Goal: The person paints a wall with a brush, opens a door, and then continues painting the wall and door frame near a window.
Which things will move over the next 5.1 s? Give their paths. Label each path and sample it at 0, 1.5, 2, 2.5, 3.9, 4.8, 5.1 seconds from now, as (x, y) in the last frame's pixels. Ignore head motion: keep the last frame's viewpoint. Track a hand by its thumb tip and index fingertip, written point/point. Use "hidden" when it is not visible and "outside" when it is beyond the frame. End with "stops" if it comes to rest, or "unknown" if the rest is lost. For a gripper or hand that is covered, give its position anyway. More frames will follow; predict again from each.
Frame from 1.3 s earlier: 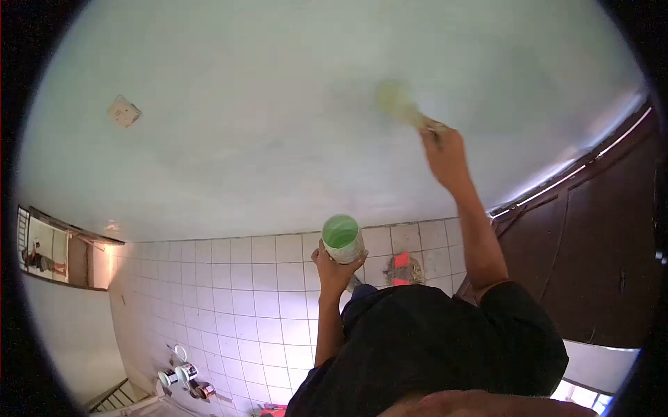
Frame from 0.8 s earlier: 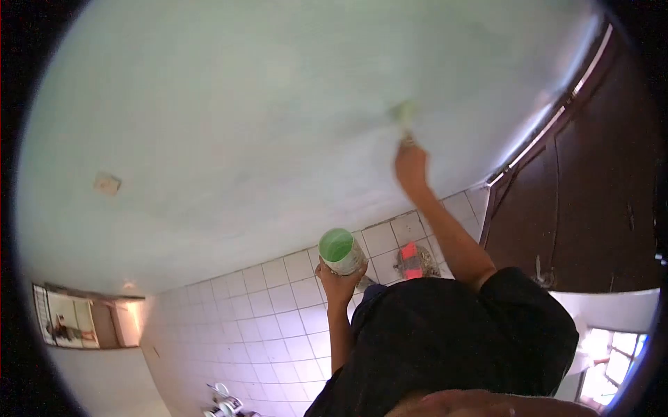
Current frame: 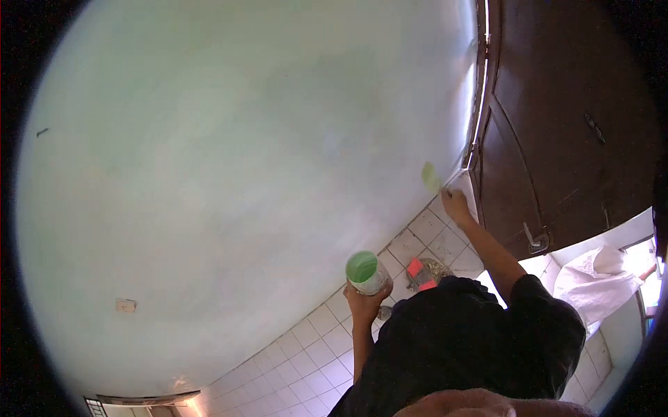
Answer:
white paint cup with green interior: (365, 272) (413, 362) (405, 393) (430, 388) (432, 374) (455, 355) (458, 355)
paint-covered flat brush: (437, 185) (427, 309) (417, 345) (436, 342) (450, 332) (479, 323) (479, 325)
left hand: (387, 284)/(362, 270) (434, 367)/(409, 358) (428, 394)/(400, 392) (453, 385)/(421, 386) (453, 372)/(432, 372) (473, 361)/(459, 352) (477, 362)/(457, 351)
right hand: (440, 190)/(441, 196) (440, 312)/(439, 304) (429, 342)/(428, 339) (443, 338)/(447, 335) (458, 346)/(458, 339) (481, 343)/(481, 337) (481, 345)/(478, 340)

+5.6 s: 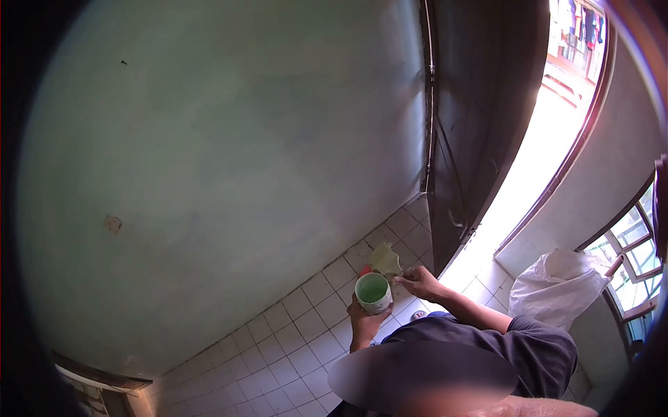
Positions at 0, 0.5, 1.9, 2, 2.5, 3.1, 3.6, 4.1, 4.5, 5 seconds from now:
white paint cup with green interior: (373, 293) (374, 293) (358, 306) (358, 307) (355, 308) (357, 306) (359, 308) (356, 307) (355, 303) (360, 297)
paint-covered flat brush: (391, 266) (392, 262) (377, 270) (378, 281) (398, 284) (383, 289) (372, 297) (363, 304) (355, 303) (360, 303)
left hand: (393, 304)/(372, 288) (393, 304)/(373, 288) (372, 314)/(350, 302) (366, 315)/(347, 304) (359, 312)/(339, 299) (367, 310)/(350, 294) (367, 317)/(347, 300) (370, 313)/(349, 297) (369, 312)/(348, 293) (372, 311)/(353, 286)
right hand: (394, 280)/(401, 289) (393, 283)/(396, 283) (393, 271)/(392, 272) (394, 275)/(398, 280) (415, 281)/(410, 272) (395, 284)/(396, 279) (377, 285)/(382, 280) (376, 301)/(375, 297) (364, 298)/(360, 294) (374, 296)/(369, 293)

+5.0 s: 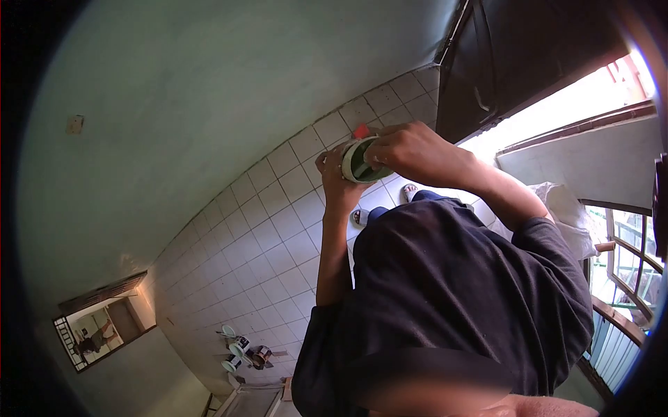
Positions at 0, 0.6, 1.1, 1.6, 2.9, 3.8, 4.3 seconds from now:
white paint cup with green interior: (361, 161) (376, 164) (375, 156) (375, 150) (376, 132) (388, 99) (333, 159)
paint-covered flat brush: (365, 170) (378, 171) (378, 163) (379, 157) (380, 139) (394, 105) (340, 162)
brown wooden door: (522, 47) (522, 47) (522, 47) (522, 47) (549, 20) outside outside
left hand: (373, 179)/(355, 145) (391, 175)/(373, 155) (394, 166)/(377, 148) (394, 160)/(376, 144) (394, 148)/(380, 123) (410, 106)/(386, 92) (358, 159)/(327, 155)
right hand: (386, 163)/(379, 158) (505, 87)/(509, 85) (531, 86)/(541, 91) (440, 124)/(448, 116) (544, 88)/(559, 100) (461, 44)/(489, 24) (370, 1)/outside

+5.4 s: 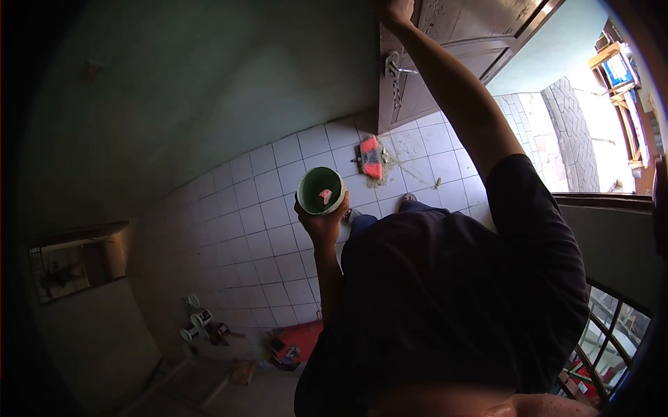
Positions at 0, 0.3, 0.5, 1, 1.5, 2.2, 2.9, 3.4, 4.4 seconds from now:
white paint cup with green interior: (320, 192) (313, 199) (312, 200) (333, 197) (408, 166) (471, 212) (486, 273) (501, 316) (576, 266)
paint-covered flat brush: (325, 196) (320, 204) (318, 204) (339, 202) (409, 171) (493, 225) (503, 295) (512, 343) (592, 287)
brown wooden door: (464, 36) (468, 28) (470, 24) outside stops
left hand: (347, 198)/(315, 186) (339, 200)/(304, 191) (338, 202)/(304, 192) (357, 202)/(328, 189) (419, 189)/(415, 163) (459, 230)/(480, 215) (469, 287)/(494, 274) (484, 325)/(507, 314) (563, 277)/(581, 262)
right hand: outside outside outside (359, 22)/(380, 18) (449, 187)/(451, 170) (488, 227)/(495, 228) (500, 296)/(503, 295) (509, 345)/(512, 345) (588, 285)/(592, 290)

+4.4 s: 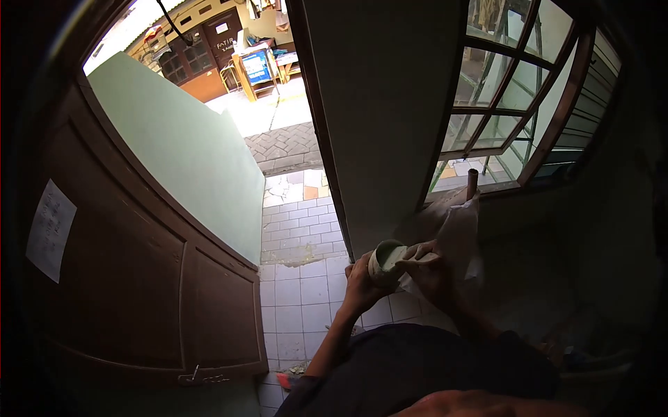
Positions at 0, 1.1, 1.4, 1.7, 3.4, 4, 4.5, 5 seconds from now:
white paint cup with green interior: (386, 263) (380, 196) (385, 197) (380, 204) (366, 221) (363, 227) (370, 228) (370, 230)
paint-covered flat brush: (405, 259) (411, 190) (409, 187) (406, 49) (342, 94) (339, 68) (337, 44) outside
left hand: (396, 286)/(382, 252) (391, 216)/(374, 191) (396, 218)/(377, 192) (392, 225)/(373, 199) (378, 242)/(360, 218) (375, 247)/(357, 225) (382, 251)/(364, 227) (383, 250)/(364, 229)
right hand: (399, 268)/(409, 259) (425, 189)/(419, 185) (421, 187)/(413, 183) (415, 57)/(413, 45) (357, 94)/(347, 91) outside (341, 49)/(343, 48) (337, 9)/(338, 3)

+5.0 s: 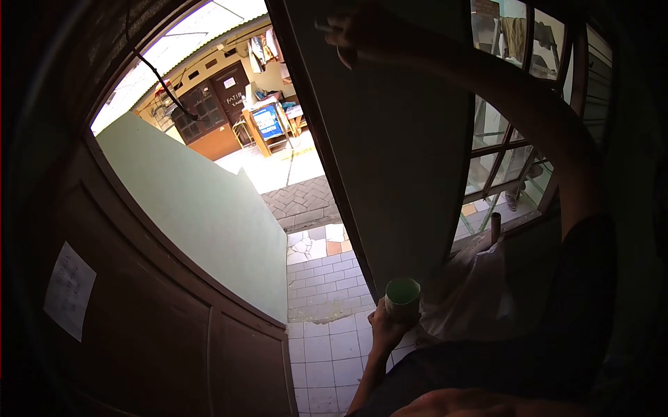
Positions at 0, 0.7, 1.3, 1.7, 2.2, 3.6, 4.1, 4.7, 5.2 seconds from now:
white paint cup with green interior: (402, 298) (405, 302) (407, 305) (409, 305) (403, 305) (396, 305) (403, 306) (411, 308) (417, 302)
paint-covered flat brush: (333, 31) (377, 119) (400, 176) (410, 208) (418, 238) (406, 293) (413, 298) (419, 302) (428, 294)

